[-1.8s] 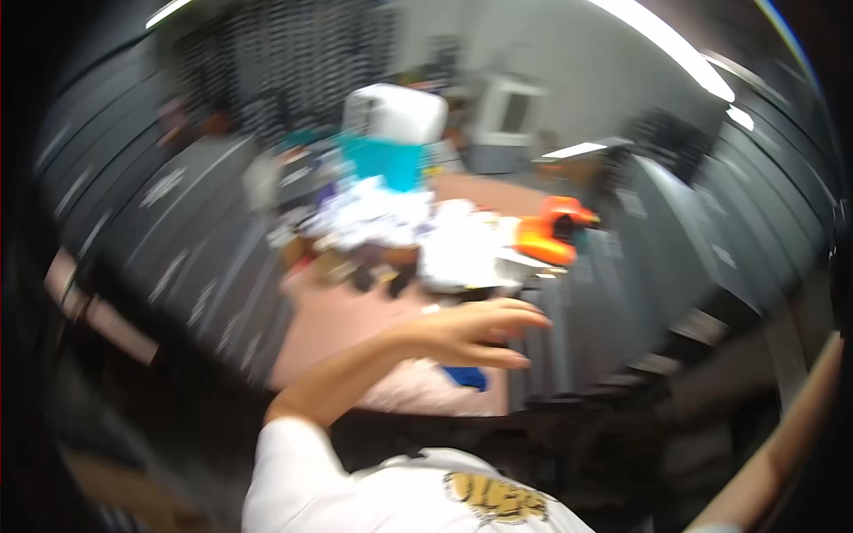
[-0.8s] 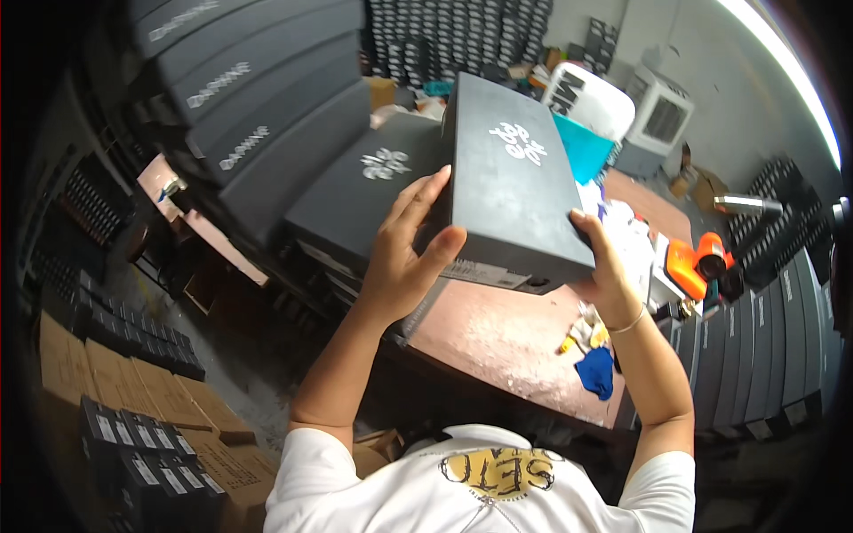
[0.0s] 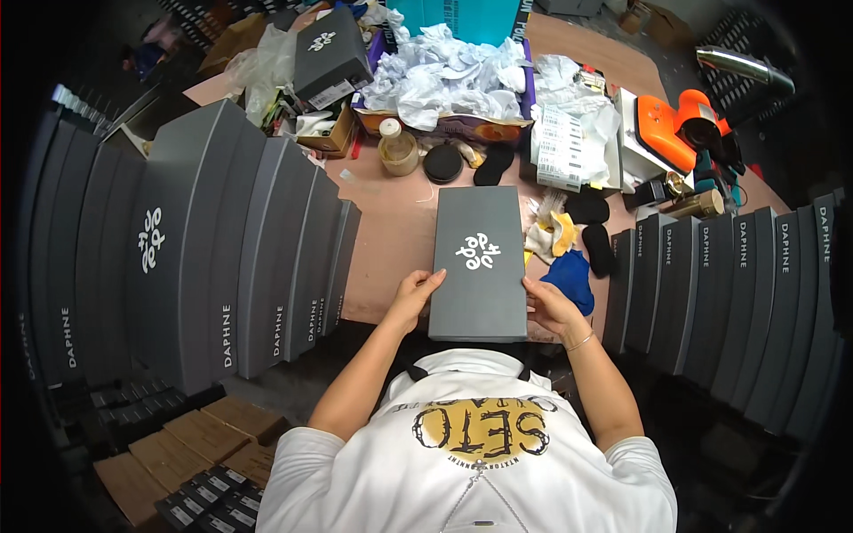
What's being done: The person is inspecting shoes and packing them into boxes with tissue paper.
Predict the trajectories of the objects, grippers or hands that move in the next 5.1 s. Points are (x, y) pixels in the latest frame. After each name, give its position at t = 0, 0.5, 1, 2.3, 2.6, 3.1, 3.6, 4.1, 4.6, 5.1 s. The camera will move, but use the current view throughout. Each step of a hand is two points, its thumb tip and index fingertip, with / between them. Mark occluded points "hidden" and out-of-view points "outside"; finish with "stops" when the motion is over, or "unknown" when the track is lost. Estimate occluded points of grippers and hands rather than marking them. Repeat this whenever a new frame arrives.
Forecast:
dark gray shoebox lid: (478, 263) (382, 254) (384, 263) stops
champagne satin high-heeled shoe: hidden (475, 231) (502, 218) (454, 294) (451, 290) (395, 228) stops
champagne satin high-heeled shoe: hidden (455, 270) (455, 270) hidden hidden (457, 254) (454, 260) (419, 255) (438, 291) (436, 293)
thin white shoe bag: hidden (476, 296) (477, 256) hidden hidden (482, 282) (508, 288) (463, 251) (474, 242) (474, 242)
crumpled white paper wad: hidden hidden hidden hidden hidden hidden (469, 269) (408, 237) (441, 278) hidden
small blue and white sachet: hidden (474, 284) hidden hidden hidden (475, 283) (511, 299) (492, 286) (469, 271) (469, 271)
left hand: (442, 272)/(443, 276) (411, 264)/(404, 238) (466, 321)/(471, 303) (428, 261)/(454, 257) (444, 285)/(456, 276) (448, 291)/(459, 274) (451, 269)/(451, 267) (386, 267)/(389, 260) (411, 270)/(434, 260) (406, 266)/(438, 263)
right hand: (525, 275)/(515, 287) (487, 268)/(496, 242) (515, 242)/(517, 229) (444, 269)/(460, 255) (456, 260)/(479, 223) (474, 288)/(487, 270) (519, 302)/(524, 296) (456, 277)/(459, 270) (436, 298)/(449, 268) (425, 284)/(436, 272)

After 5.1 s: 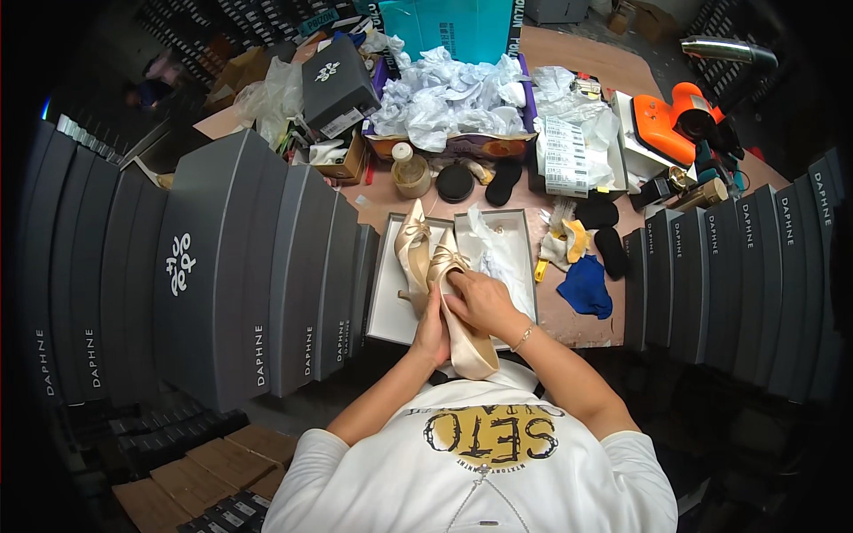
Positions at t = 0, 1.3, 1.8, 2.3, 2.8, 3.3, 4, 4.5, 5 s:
champagne satin high-heeled shoe: (414, 253) (414, 253) (414, 253) (414, 253) (414, 253) (414, 265) (435, 296) (465, 305) (395, 263)
champagne satin high-heeled shoe: (460, 306) (434, 321) (455, 308) (476, 312) (488, 311) (485, 292) (548, 298) (529, 308) (595, 271)
left hand: (430, 282)/(460, 277) (419, 304)/(446, 301) (434, 287)/(459, 287) (466, 301)/(495, 310) (473, 299)/(481, 291) (407, 281)/(408, 275) (438, 310)/(461, 321) (465, 323)/(482, 348) (493, 321)/(500, 284)
right hand: (449, 298)/(458, 286) (476, 281)/(471, 267) (455, 311)/(449, 295) (470, 282)/(490, 239) (486, 277)/(500, 241) (500, 305)/(519, 276) (543, 310)/(516, 315) (516, 327)/(496, 344) (597, 286)/(610, 269)

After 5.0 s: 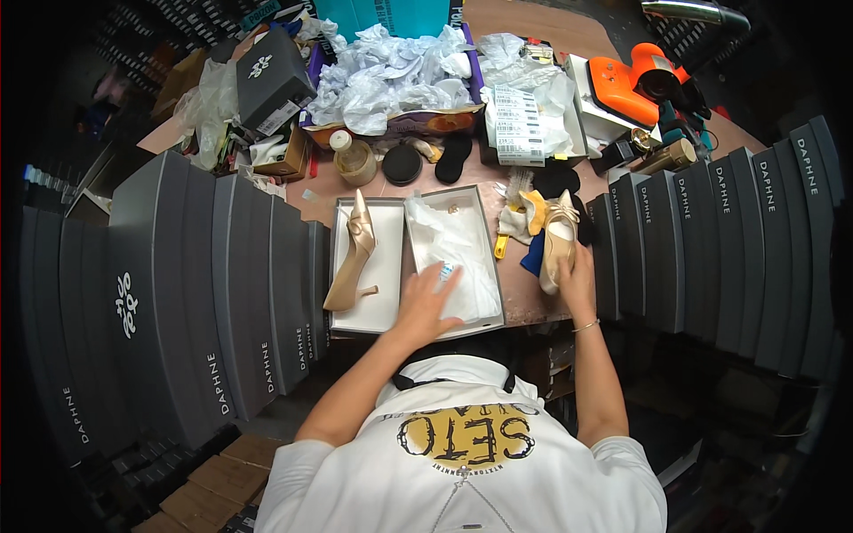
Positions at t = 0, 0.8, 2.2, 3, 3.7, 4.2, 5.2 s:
champagne satin high-heeled shoe: (558, 243) (550, 226) (442, 272) (441, 281) (445, 293) (460, 307) (455, 281)
thin white shoe bag: (450, 253) (452, 267) (463, 228) (463, 228) (463, 228) hidden hidden
crumpled white paper wad: hidden hidden hidden (448, 257) (452, 206) (452, 206) (452, 263)
left hand: (456, 306)/(457, 269) (433, 333)/(440, 320) (442, 278)/(454, 269) (416, 270)/(446, 266) (421, 279)/(455, 274) (443, 281)/(463, 279) (430, 268)/(464, 267)
right hand: (562, 258)/(575, 239) (489, 225)/(487, 220) (471, 259)/(460, 241) (461, 275)/(462, 266) (462, 305)/(453, 281) (439, 254)/(425, 225) (461, 297)/(450, 273)

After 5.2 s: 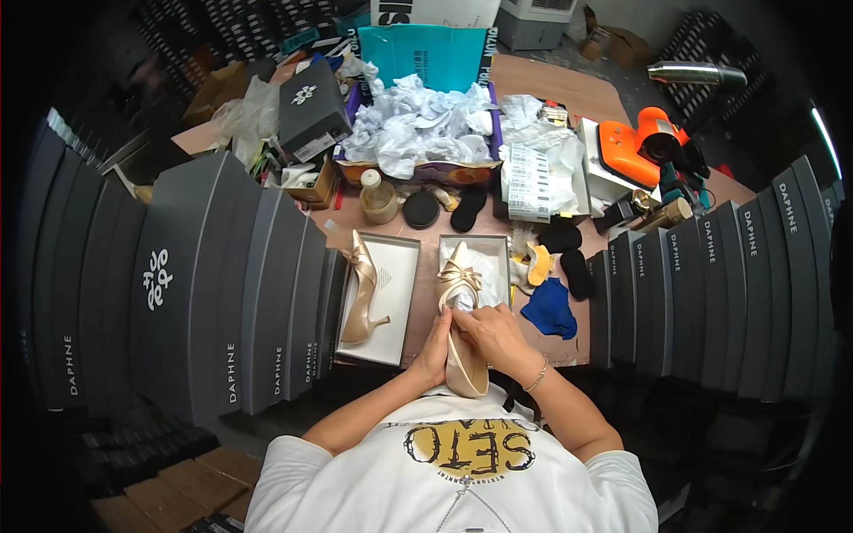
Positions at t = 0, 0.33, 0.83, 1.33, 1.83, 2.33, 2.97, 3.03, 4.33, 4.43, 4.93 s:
champagne satin high-heeled shoe: (360, 289) (360, 289) (360, 289) (360, 289) (373, 277) (387, 299) (424, 333) (419, 332) (416, 323) (419, 322) (382, 328)
champagne satin high-heeled shoe: (462, 320) (475, 322) (471, 321) (473, 319) (471, 300) (471, 300) (471, 300) (471, 300) (469, 313) stops
crumpled white paper wad: (464, 301) (481, 304) (468, 295) hidden hidden hidden hidden hidden hidden hidden hidden
left hand: (442, 305)/(472, 309) (460, 304)/(484, 309) (457, 305)/(480, 306) (463, 314)/(478, 313) (394, 308)/(383, 296) (391, 316)/(382, 306) (424, 341)/(419, 333) (420, 340)/(417, 331) (418, 332)/(418, 321) (421, 330)/(420, 319) (380, 336)/(394, 330)
right hand: (467, 334)/(459, 311) (471, 318)/(481, 304) (461, 307)/(473, 302) (464, 299)/(482, 255) (490, 156)/(497, 143) (461, 214)/(451, 191) (424, 318)/(426, 309) (439, 313)/(442, 304) (455, 277)/(456, 268) (452, 294)/(450, 287) (450, 334)/(444, 316)

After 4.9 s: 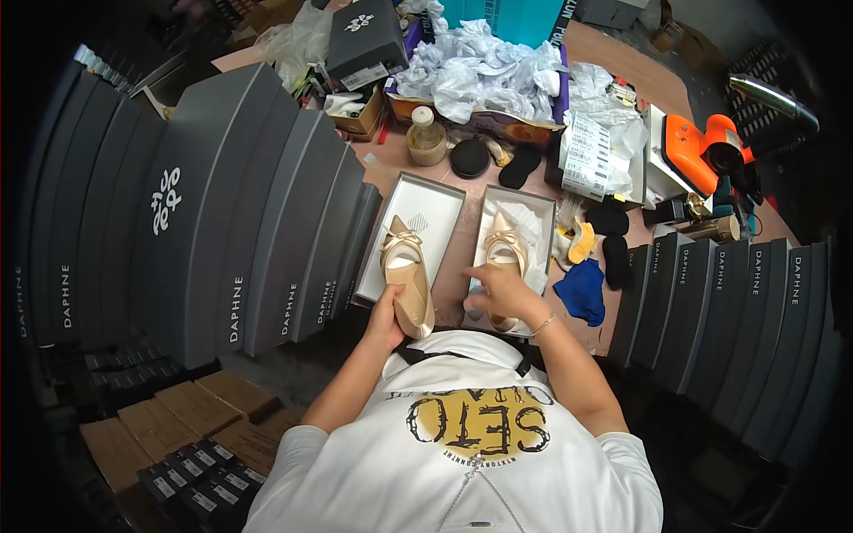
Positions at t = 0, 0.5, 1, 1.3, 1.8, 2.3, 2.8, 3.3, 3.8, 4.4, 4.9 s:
champagne satin high-heeled shoe: (405, 276) (445, 274) (468, 264) (483, 276) (481, 280) (406, 245) (418, 260) (471, 281) (463, 275) (455, 282) (415, 249)
champagne satin high-heeled shoe: (504, 264) (504, 264) (504, 264) (504, 264) (504, 264) (504, 269) (547, 286) (534, 299) (524, 285) (514, 294) (571, 298)
crumpled white paper wad: (476, 301) (460, 259) (474, 260) (484, 266) (487, 255) hidden hidden hidden hidden hidden hidden
left hand: (402, 284)/(417, 279) (430, 268)/(448, 265) (468, 289)/(451, 256) (477, 295)/(468, 262) (472, 299)/(471, 274) (408, 253)/(397, 237) (413, 282)/(429, 250) (447, 308)/(487, 289) (451, 279)/(487, 288) (446, 281)/(482, 288) (431, 265)/(426, 245)
right hand: (475, 294)/(472, 274) (458, 274)/(465, 250) (479, 260)/(484, 247) (487, 283)/(490, 267) (490, 258)/(516, 217) (508, 293)/(522, 261) (530, 311)/(515, 296) (520, 305)/(489, 324) (518, 289)/(483, 300) (506, 297)/(477, 300) (557, 311)/(538, 311)

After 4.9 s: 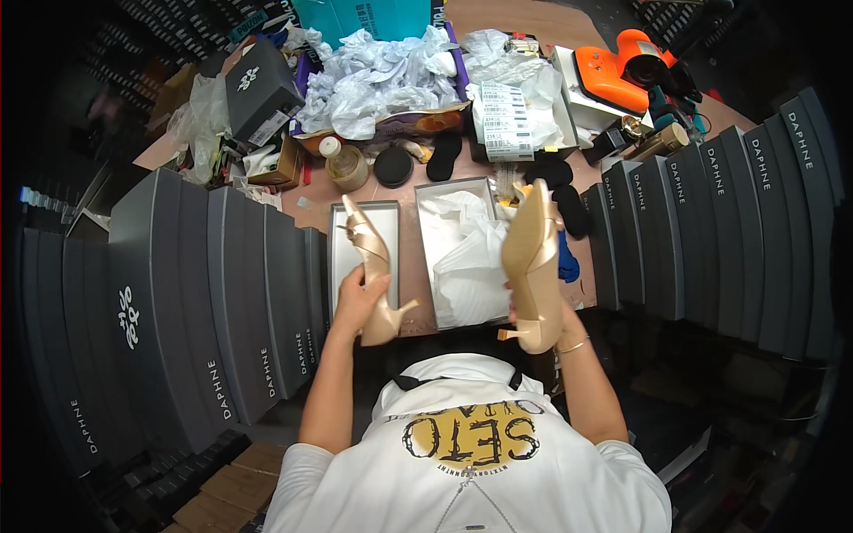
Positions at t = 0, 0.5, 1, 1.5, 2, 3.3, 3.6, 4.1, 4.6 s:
champagne satin high-heeled shoe: (372, 270) (338, 256) stops
champagne satin high-heeled shoe: (533, 268) (533, 261) (533, 256) (533, 256) (533, 256) (555, 275) (579, 393) (548, 334) (550, 325)
thin white shoe bag: (473, 265) (503, 267) (474, 272) (511, 206) (482, 269) (460, 319) (544, 323) (522, 325) (550, 345)
left hand: (389, 281)/(380, 264) (480, 323)/(492, 310) (470, 329)/(476, 320) (458, 268)/(460, 239) (414, 261)/(415, 249) (405, 282)/(411, 273) (482, 305)/(485, 287) (498, 319)/(505, 301) (555, 427)/(579, 420)
right hand: (526, 284)/(508, 290) (498, 231)/(494, 222) (455, 233)/(458, 230) (540, 172)/(541, 174) (509, 182)/(515, 163) (552, 321)/(556, 298) (633, 412)/(589, 378) (613, 339)/(574, 331) (551, 338)/(535, 310)

